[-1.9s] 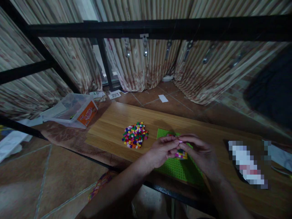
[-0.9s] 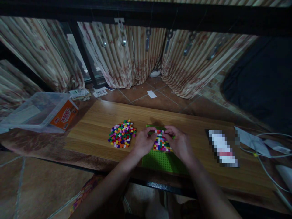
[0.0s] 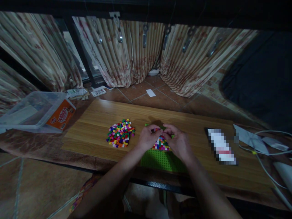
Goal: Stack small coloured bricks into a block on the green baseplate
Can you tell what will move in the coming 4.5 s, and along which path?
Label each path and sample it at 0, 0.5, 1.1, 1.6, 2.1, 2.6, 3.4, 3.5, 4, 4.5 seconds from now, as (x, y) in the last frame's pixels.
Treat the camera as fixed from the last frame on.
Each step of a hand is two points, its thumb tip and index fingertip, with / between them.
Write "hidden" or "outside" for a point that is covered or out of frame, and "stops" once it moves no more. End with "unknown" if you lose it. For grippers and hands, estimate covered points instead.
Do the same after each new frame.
small orange brick: hidden hidden hidden hidden hidden hidden (157, 131) (159, 131) (160, 132) (168, 128)
left hand: (161, 130)/(163, 131) (161, 130)/(163, 131) (162, 129)/(163, 132) (158, 127)/(159, 130) (130, 131)/(135, 131) (133, 129)/(136, 130) (159, 132)/(158, 129) (161, 133)/(159, 129) (162, 134)/(160, 133) (157, 129)/(155, 129)
right hand: (164, 133)/(161, 126) (165, 133)/(162, 127) (167, 131)/(163, 127) (167, 131)/(164, 129) (167, 132)/(164, 130) (167, 131)/(164, 130) (163, 133)/(158, 131) (163, 133)/(157, 131) (162, 134)/(160, 133) (171, 129)/(166, 128)

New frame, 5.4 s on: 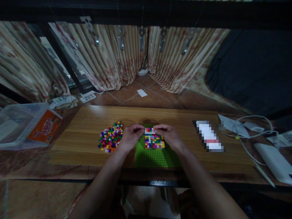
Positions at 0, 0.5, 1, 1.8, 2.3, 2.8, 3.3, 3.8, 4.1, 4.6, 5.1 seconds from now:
left hand: (146, 131)/(146, 130) (146, 130)/(146, 130) (149, 130)/(148, 127) (145, 127)/(146, 127) (144, 130)/(146, 129) (144, 131)/(146, 130) (144, 131)/(147, 130) (141, 131)/(144, 130) (121, 128)/(125, 127) (126, 134)/(130, 134) (147, 131)/(149, 130)
right hand: (153, 130)/(153, 128) (153, 131)/(153, 128) (149, 135)/(146, 134) (159, 130)/(156, 131) (156, 132)/(154, 132) (157, 131)/(155, 127) (155, 127)/(153, 127) (153, 128)/(151, 129) (154, 127)/(151, 129) (154, 128)/(152, 129) (154, 131)/(150, 130)

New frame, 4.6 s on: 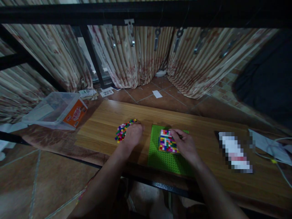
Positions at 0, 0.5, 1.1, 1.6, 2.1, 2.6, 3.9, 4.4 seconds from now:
small green brick: hidden (168, 131) (176, 132) (174, 132) (173, 132) hidden hidden hidden
left hand: (141, 131)/(144, 132) (165, 132)/(166, 132) (165, 132)/(168, 124) (162, 131)/(163, 128) (162, 132)/(165, 130) (151, 126)/(151, 122) (147, 138)/(149, 139) (153, 131)/(154, 133)
right hand: (171, 130)/(168, 131) (172, 133)/(168, 131) (176, 132)/(173, 131) (175, 132)/(172, 131) (173, 132)/(172, 131) (175, 133)/(174, 130) (177, 133)/(174, 133) (180, 130)/(176, 128)

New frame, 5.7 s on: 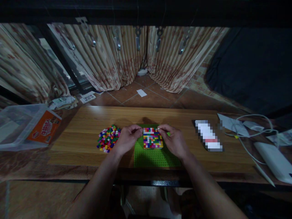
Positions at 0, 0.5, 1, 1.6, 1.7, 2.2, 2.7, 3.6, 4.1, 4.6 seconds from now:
small yellow brick: hidden hidden hidden (127, 147) (128, 146) (144, 135) (159, 127) (155, 129) hidden hidden
left hand: (144, 130)/(144, 134) (142, 133)/(142, 135) (137, 140)/(138, 143) (123, 149)/(127, 151) (125, 147)/(129, 150) (146, 137)/(145, 130) (146, 132)/(146, 128) (144, 136)/(146, 131) (144, 137)/(147, 133) (120, 134)/(124, 134)
right hand: (160, 130)/(156, 130) (154, 130)/(155, 129) (154, 131)/(155, 129) (158, 126)/(157, 126) (162, 123)/(161, 124) (152, 135)/(149, 132) (159, 129)/(157, 129) (158, 129)/(154, 130) (157, 128)/(154, 129) (159, 127)/(156, 127)

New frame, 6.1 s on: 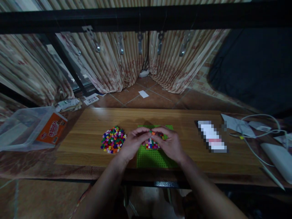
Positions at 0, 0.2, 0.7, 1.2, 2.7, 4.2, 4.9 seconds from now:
small orange brick: (153, 133) (154, 133) (153, 132) (168, 125) (163, 125) hidden hidden
left hand: (153, 134)/(152, 133) (154, 135)/(153, 134) (153, 134)/(152, 139) (146, 129)/(145, 136) (146, 129)/(147, 135) (123, 132)/(125, 134) (136, 137)/(139, 138)
right hand: (152, 136)/(150, 133) (153, 136)/(151, 132) (153, 135)/(150, 134) (169, 126)/(165, 127) (164, 126)/(160, 124) (163, 130)/(161, 131) (165, 129)/(163, 126)

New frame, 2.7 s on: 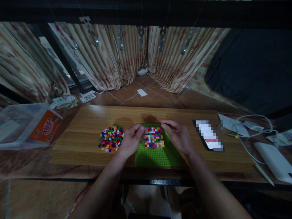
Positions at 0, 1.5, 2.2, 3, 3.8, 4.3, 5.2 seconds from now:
left hand: (145, 127)/(146, 133) (122, 131)/(123, 132) (134, 135)/(138, 137) (144, 133)/(145, 133) (146, 130)/(145, 133) (146, 129)/(144, 133) (119, 135)/(123, 135)
right hand: (163, 125)/(159, 123) (161, 129)/(160, 130) (164, 127)/(162, 125) (161, 129)/(159, 129) stops

